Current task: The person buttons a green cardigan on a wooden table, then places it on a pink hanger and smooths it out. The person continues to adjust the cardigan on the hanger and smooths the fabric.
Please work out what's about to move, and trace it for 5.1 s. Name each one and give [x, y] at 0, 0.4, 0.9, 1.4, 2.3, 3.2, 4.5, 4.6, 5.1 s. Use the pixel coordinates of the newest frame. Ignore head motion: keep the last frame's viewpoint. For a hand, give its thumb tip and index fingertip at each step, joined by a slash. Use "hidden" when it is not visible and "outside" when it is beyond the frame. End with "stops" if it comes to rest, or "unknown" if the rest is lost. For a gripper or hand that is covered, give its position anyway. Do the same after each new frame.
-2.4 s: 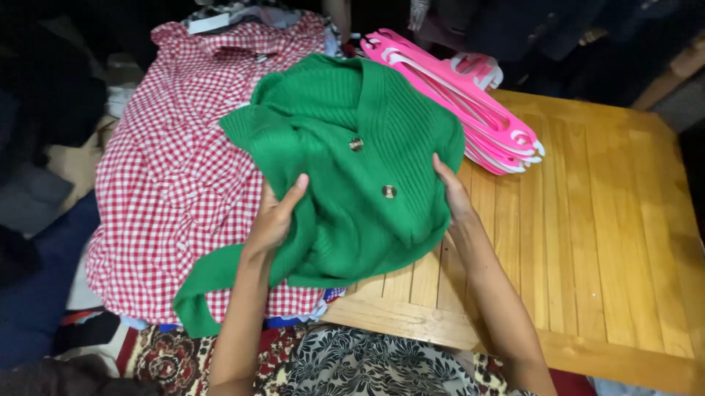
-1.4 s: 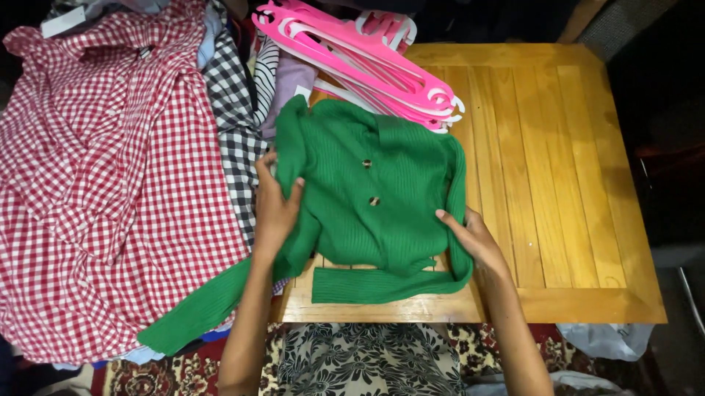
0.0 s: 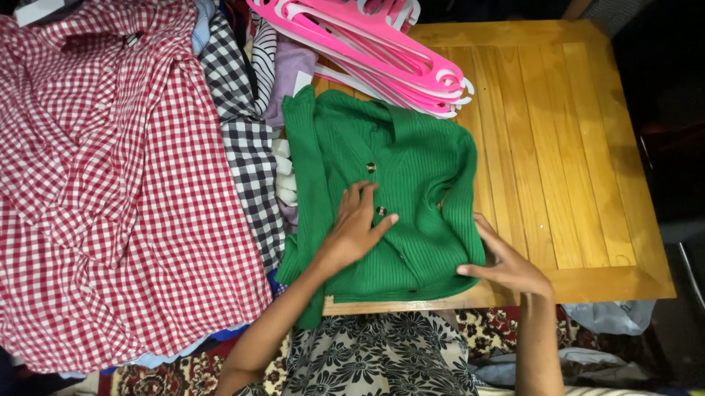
left hand: [395, 219]/[377, 186] [379, 184]/[357, 150] [374, 168]/[367, 156] [365, 169]/[368, 156] [373, 164]/[369, 170] [374, 161]/[379, 148] [378, 162]/[380, 154] [377, 161]/[377, 154] [370, 160]/[369, 155]
right hand: [466, 273]/[459, 226] [543, 187]/[536, 195] [397, 172]/[400, 155] [377, 158]/[378, 150] [383, 156]/[388, 154] [381, 159]/[384, 142] [387, 157]/[390, 138] [386, 157]/[390, 138] [380, 162]/[388, 142]

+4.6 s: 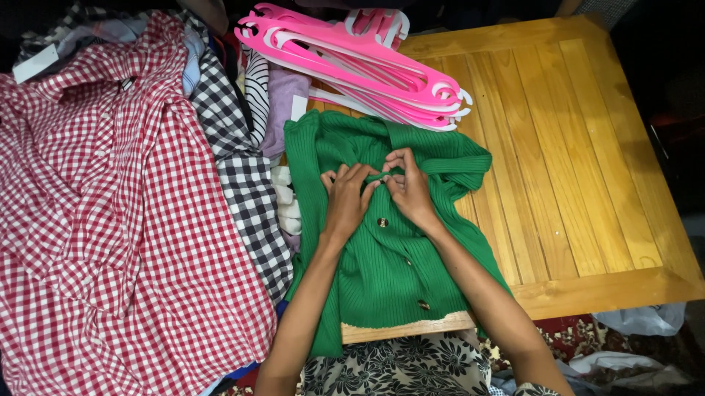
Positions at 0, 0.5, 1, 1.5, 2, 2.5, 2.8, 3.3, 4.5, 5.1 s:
left hand: [378, 183]/[378, 177] [371, 182]/[369, 177] [369, 183]/[370, 177] [372, 185]/[371, 179] [373, 187]/[373, 181] [373, 185]/[372, 177] [352, 173]/[353, 164] [366, 167]/[351, 140] [386, 195]/[379, 198] [384, 197]/[376, 201]
right hand: [388, 177]/[390, 158] [382, 182]/[388, 161] [378, 182]/[376, 171] [380, 183]/[382, 175] [381, 182]/[384, 176] [381, 182]/[383, 173] [376, 208]/[382, 201] [384, 191]/[391, 181] [394, 196]/[394, 190] [389, 197]/[390, 191]

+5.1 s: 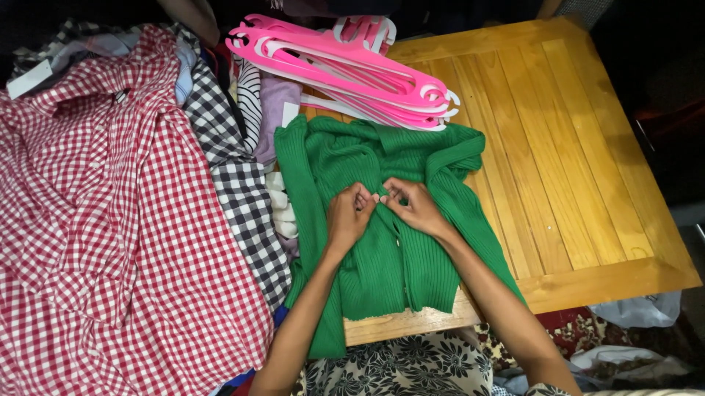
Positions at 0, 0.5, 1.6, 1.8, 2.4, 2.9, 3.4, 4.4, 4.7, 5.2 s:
left hand: [378, 199]/[370, 203] [379, 199]/[378, 200] [378, 203]/[374, 194] [377, 202]/[372, 195] [356, 189]/[354, 182] [322, 177]/[316, 169] [371, 187]/[362, 172] [384, 196]/[380, 196] stops
right hand: [383, 199]/[383, 193] [384, 197]/[383, 189] [382, 203]/[381, 182] [382, 201]/[378, 183] [385, 225]/[394, 202] [406, 222]/[399, 206] [412, 196]/[406, 197] [392, 189]/[395, 185] [402, 180]/[403, 180] [391, 198]/[390, 190]

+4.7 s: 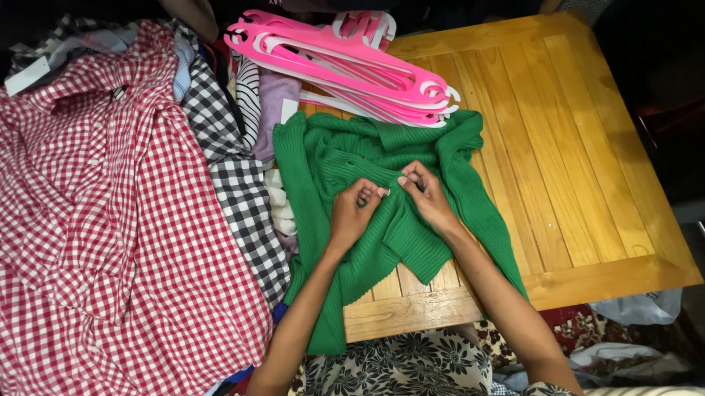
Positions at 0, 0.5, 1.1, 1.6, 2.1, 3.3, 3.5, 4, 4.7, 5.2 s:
left hand: [381, 193]/[378, 195] [382, 193]/[381, 196] [385, 201]/[382, 200] [377, 197]/[379, 200] [379, 199]/[377, 181] [365, 191]/[370, 181] [338, 180]/[340, 169] [347, 185]/[347, 174] [389, 202]/[381, 211] [386, 202]/[378, 209]
right hand: [402, 177]/[402, 177] [391, 195]/[390, 187] [393, 194]/[392, 186] [382, 204]/[384, 194] [385, 202]/[390, 190] [386, 207]/[390, 198] [389, 224]/[395, 212] [398, 198]/[399, 195] [397, 202]/[398, 199] [394, 196]/[400, 192]

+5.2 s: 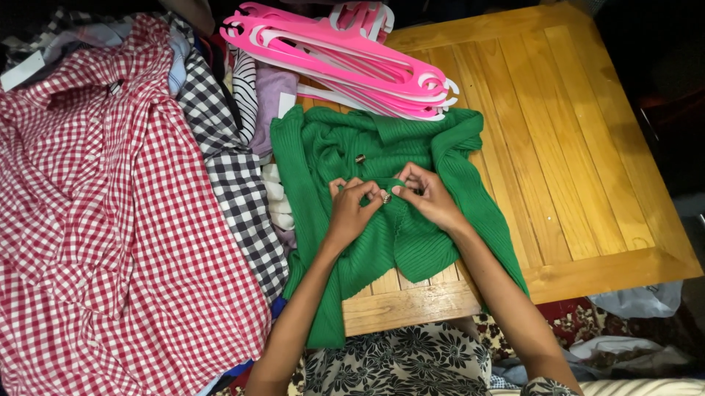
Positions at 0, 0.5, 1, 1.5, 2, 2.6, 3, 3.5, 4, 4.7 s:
green ribbed cardigan: [386, 200] [385, 200] [386, 202] [385, 202] [386, 202] [387, 202] [384, 204] [389, 207] [394, 208] [411, 234]
left hand: [384, 196]/[376, 203] [383, 195]/[376, 203] [379, 199]/[374, 184] [382, 199]/[387, 194] [378, 193]/[385, 193] [378, 189]/[386, 190] [328, 180]/[338, 171] [390, 255]/[376, 232] [357, 255]/[368, 234] [408, 299]/[386, 291]
right hand: [392, 190]/[398, 185] [383, 205]/[391, 193] [388, 207]/[390, 196] [392, 208]/[392, 197] [392, 202]/[394, 193] [388, 200]/[395, 190] [401, 230]/[397, 194] [432, 227]/[434, 214] [497, 214]/[478, 200] [524, 224]/[535, 223]

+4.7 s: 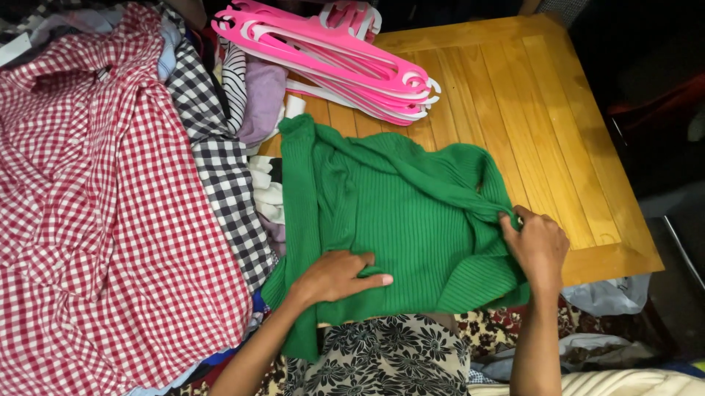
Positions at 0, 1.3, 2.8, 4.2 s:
green ribbed cardigan: [394, 223] [406, 210] [395, 212] [407, 219]
pink plastic hanger: [327, 45] [327, 45] [360, 58] [413, 151]
left hand: [388, 281]/[368, 276] [301, 168]/[309, 150] [298, 133]/[292, 130] [373, 211]/[364, 195]
right hand: [501, 217]/[513, 217] [500, 129]/[493, 131] [405, 74]/[405, 57] [433, 157]/[440, 143]

